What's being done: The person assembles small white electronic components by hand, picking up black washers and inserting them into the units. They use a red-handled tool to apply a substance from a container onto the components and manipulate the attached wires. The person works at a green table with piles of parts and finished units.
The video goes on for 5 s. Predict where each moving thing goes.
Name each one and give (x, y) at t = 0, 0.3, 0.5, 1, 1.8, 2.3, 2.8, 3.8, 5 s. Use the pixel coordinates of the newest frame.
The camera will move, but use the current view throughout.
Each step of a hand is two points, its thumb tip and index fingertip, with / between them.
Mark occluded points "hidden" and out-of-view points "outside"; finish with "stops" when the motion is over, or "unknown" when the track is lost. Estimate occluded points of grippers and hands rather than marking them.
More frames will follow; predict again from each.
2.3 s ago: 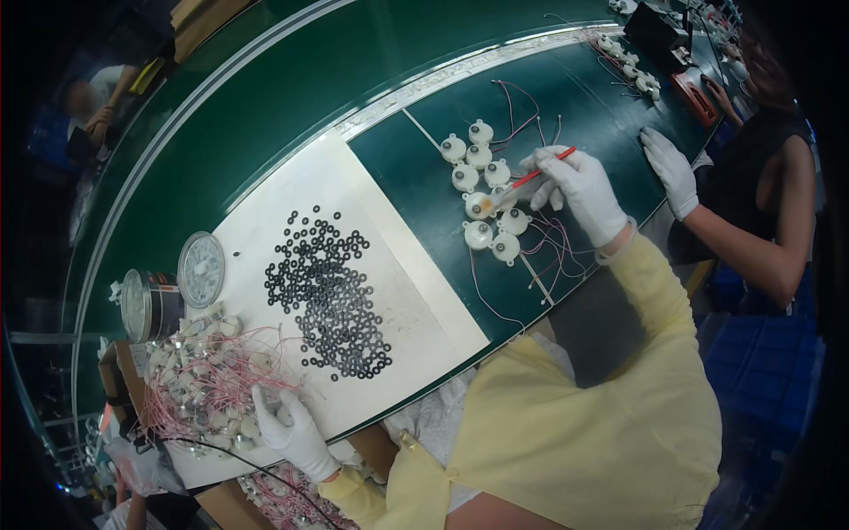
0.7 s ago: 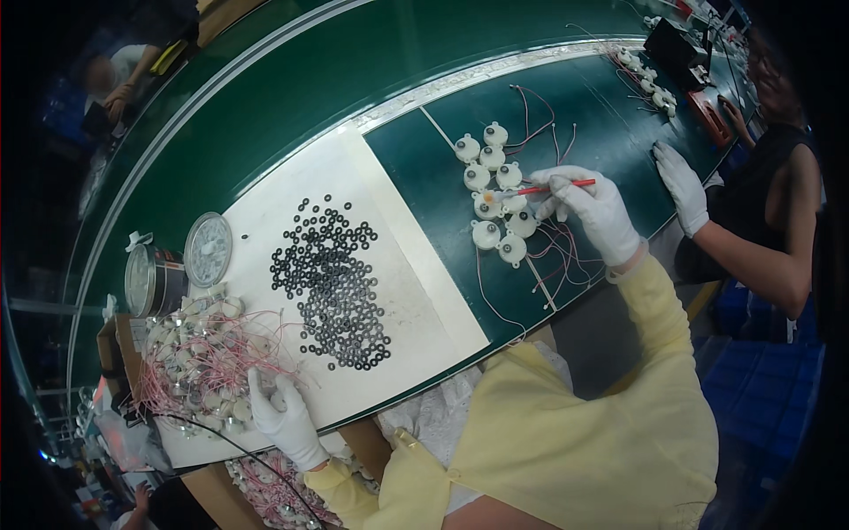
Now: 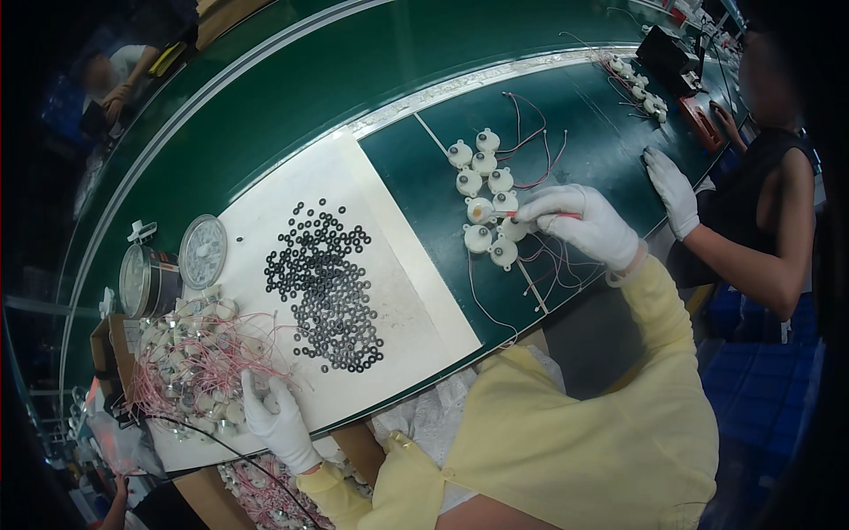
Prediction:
red-handled brush: (528, 215) (529, 212) (536, 216) (536, 235) (561, 245) (546, 241) (553, 250) (559, 235) (234, 266)
left hand: (271, 384)/(244, 370) (272, 382)/(245, 370) (272, 383)/(243, 371) (272, 383)/(244, 371) (269, 383)/(243, 372) (268, 384)/(242, 373) (267, 385)/(240, 373) (265, 385)/(238, 372) (291, 376)/(256, 366)
right hand: (545, 224)/(523, 217) (546, 220)/(523, 212) (554, 224)/(532, 216) (555, 243)/(537, 236) (575, 241)/(556, 242) (564, 237)/(546, 239) (574, 259)/(559, 256) (582, 239)/(570, 237) (256, 288)/(240, 285)

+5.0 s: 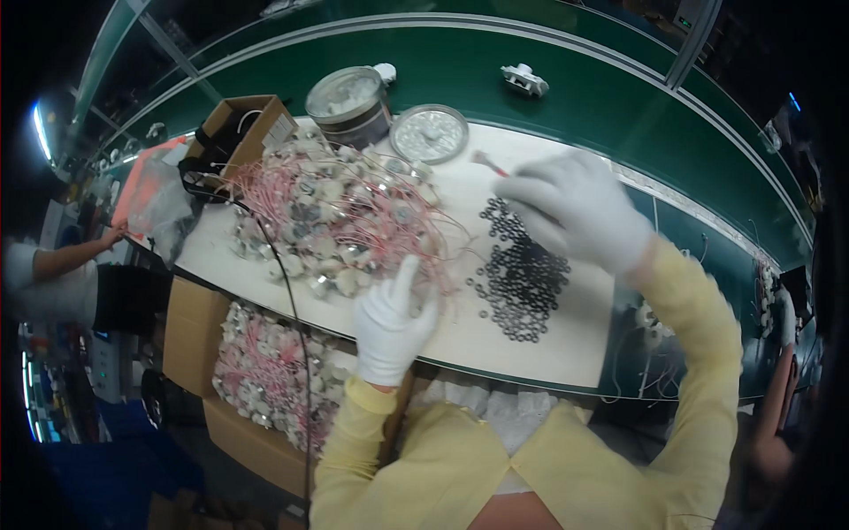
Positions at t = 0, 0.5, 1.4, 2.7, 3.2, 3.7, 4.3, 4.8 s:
red-handled brush: (501, 172) (462, 157) stops
bunch of white wired components: (650, 318) (650, 318) (729, 311) (761, 313) stops
white component with pink wires: hidden hidden hidden hidden (452, 201) (460, 223) (598, 86) (778, 255)
left hand: (429, 288)/(416, 255) (397, 320)/(337, 294) (705, 304)/(715, 263) (438, 277)/(436, 240) (446, 246)/(449, 235) (419, 246)/(426, 238) (415, 239)/(420, 218) (499, 305)/(486, 256)
right hand: (529, 209)/(517, 194) (569, 329)/(569, 274) (692, 335)/(700, 320) (436, 184)/(424, 173) (465, 206)/(467, 195) (469, 241)/(470, 224) (652, 19)/outside (795, 254)/(760, 194)

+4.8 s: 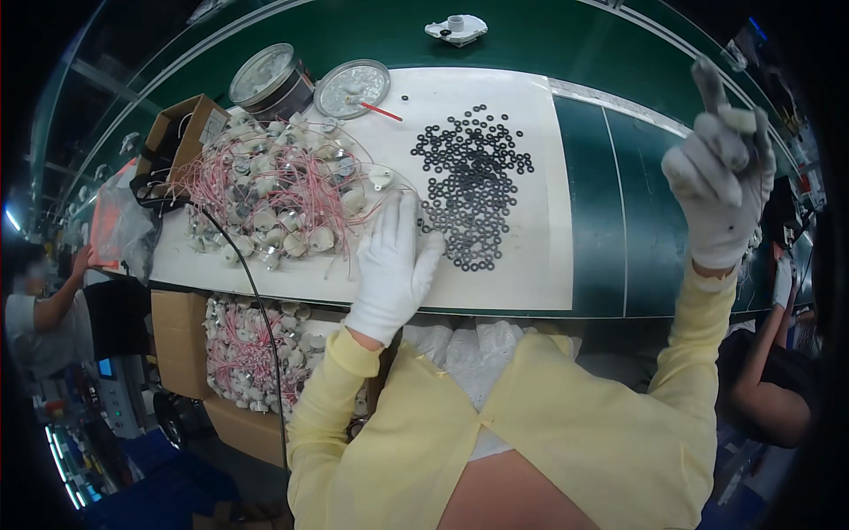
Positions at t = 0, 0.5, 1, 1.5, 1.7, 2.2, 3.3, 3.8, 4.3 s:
white component with pink wires: (736, 122) (713, 190) (685, 201) (560, 261) (554, 258) (528, 281) (528, 271) (524, 259) (516, 263)
left hand: (440, 242)/(413, 196) (494, 243)/(469, 191) (385, 207)/(371, 166) (368, 158)/(362, 149) (383, 168)/(372, 170) (391, 194)/(392, 181) (379, 249)/(381, 219) stops
right hand: (758, 119)/(693, 58) (731, 182)/(674, 143) (690, 196)/(650, 176) (556, 267)/(555, 242) (554, 266)/(548, 247) (534, 272)/(501, 254) (532, 267)/(513, 240) (524, 256)/(508, 232) (519, 262)/(502, 237)

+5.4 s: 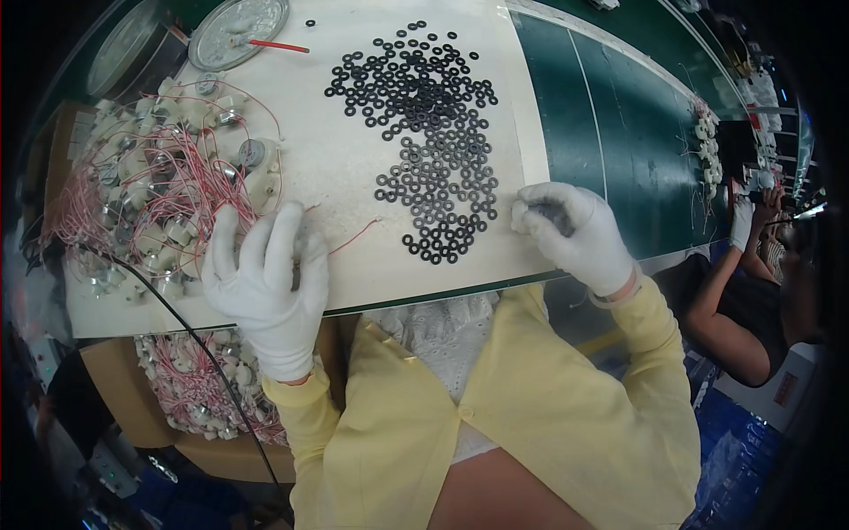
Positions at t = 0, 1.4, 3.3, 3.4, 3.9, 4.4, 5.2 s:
white component with pink wires: (528, 216) (518, 234) (612, 114) stops
white component with pink wires: (300, 254) (293, 247) (741, 301) (720, 276) (519, 241) (501, 230) (527, 252)
white component with pink wires: (256, 159) (256, 159) (265, 161) (267, 173) (298, 192) (330, 211) (345, 211)
left hand: (303, 238)/(293, 204) (308, 243)/(278, 201) (317, 188)/(301, 148) (275, 164)/(259, 137) (323, 203)/(313, 173) (323, 213)/(317, 180) (347, 215)/(338, 190)
right hand: (526, 220)/(525, 202) (527, 229)/(536, 224) (723, 313)/(720, 273) (719, 273)/(705, 245) (515, 253)/(506, 225) (507, 237)/(501, 214) (520, 254)/(546, 242)

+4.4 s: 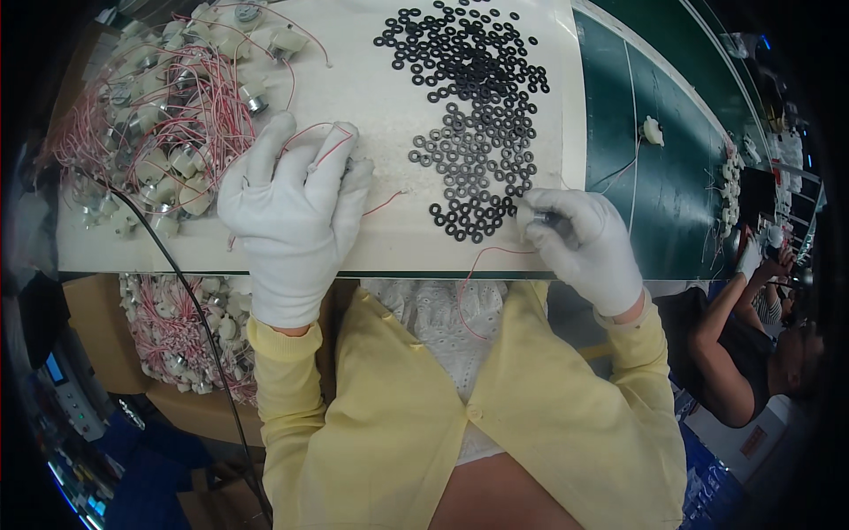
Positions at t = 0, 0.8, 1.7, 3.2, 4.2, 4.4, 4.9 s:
white component with pink wires: (533, 219) (549, 246) (562, 241) (600, 236) (671, 161) stops
white component with pink wires: (353, 166) (369, 169) (372, 171) (370, 179) hidden hidden hidden
left hand: (346, 165)/(348, 128) (372, 172)/(370, 143) (377, 169)/(381, 140) (375, 170)/(378, 141) unknown
right hand: (532, 228)/(533, 203) (540, 248)/(569, 242) (556, 252)/(559, 223) (586, 231)/(603, 208) (584, 245)/(608, 216) (569, 236)/(593, 208) (559, 238)/(577, 208)

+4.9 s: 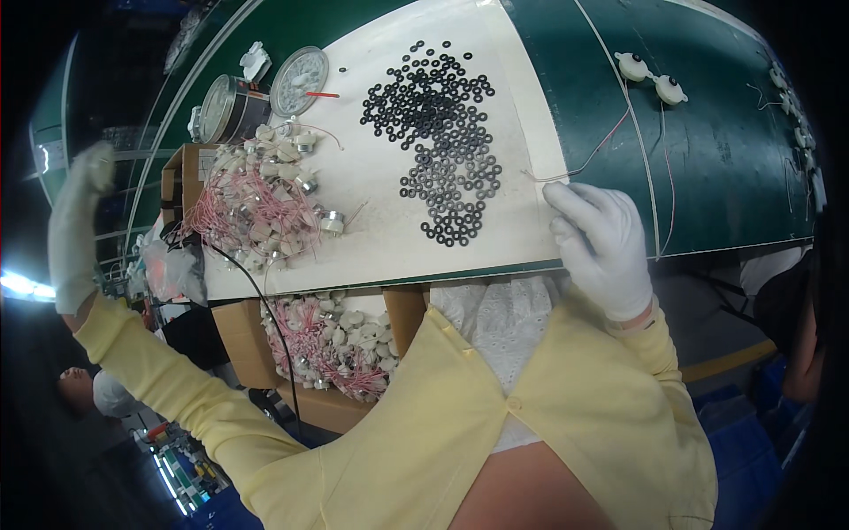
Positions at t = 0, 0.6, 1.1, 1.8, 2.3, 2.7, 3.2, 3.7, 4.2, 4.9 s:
white component with pink wires: (98, 168) (172, 283) (403, 235) (409, 226) (401, 250) (405, 301) (664, 182) (680, 98) stops
white component with pink wires: (332, 223) (332, 223) (332, 223) (332, 223) (332, 223) (332, 223) (332, 223) (379, 227) (557, 247) (541, 246)
white component with pink wires: hidden hidden hidden hidden hidden hidden hidden (319, 218) (319, 218) (359, 256)
left hand: (88, 159)/(100, 144) (155, 267)/(155, 231) (395, 235)/(394, 215) (412, 232)/(413, 209) (398, 249)/(403, 226) (382, 292)/(395, 245) (513, 310)/(539, 265) (374, 240)/(363, 217) (333, 253)/(310, 229) (387, 249)/(358, 228)
right hand: (559, 224)/(551, 188) (557, 228)/(544, 195) (556, 233)/(545, 199) (555, 248)/(543, 206) (556, 245)/(545, 205) (446, 305)/(431, 247) (669, 186)/(673, 150) (718, 173)/(728, 126) (569, 279)/(550, 232) (553, 258)/(533, 233)

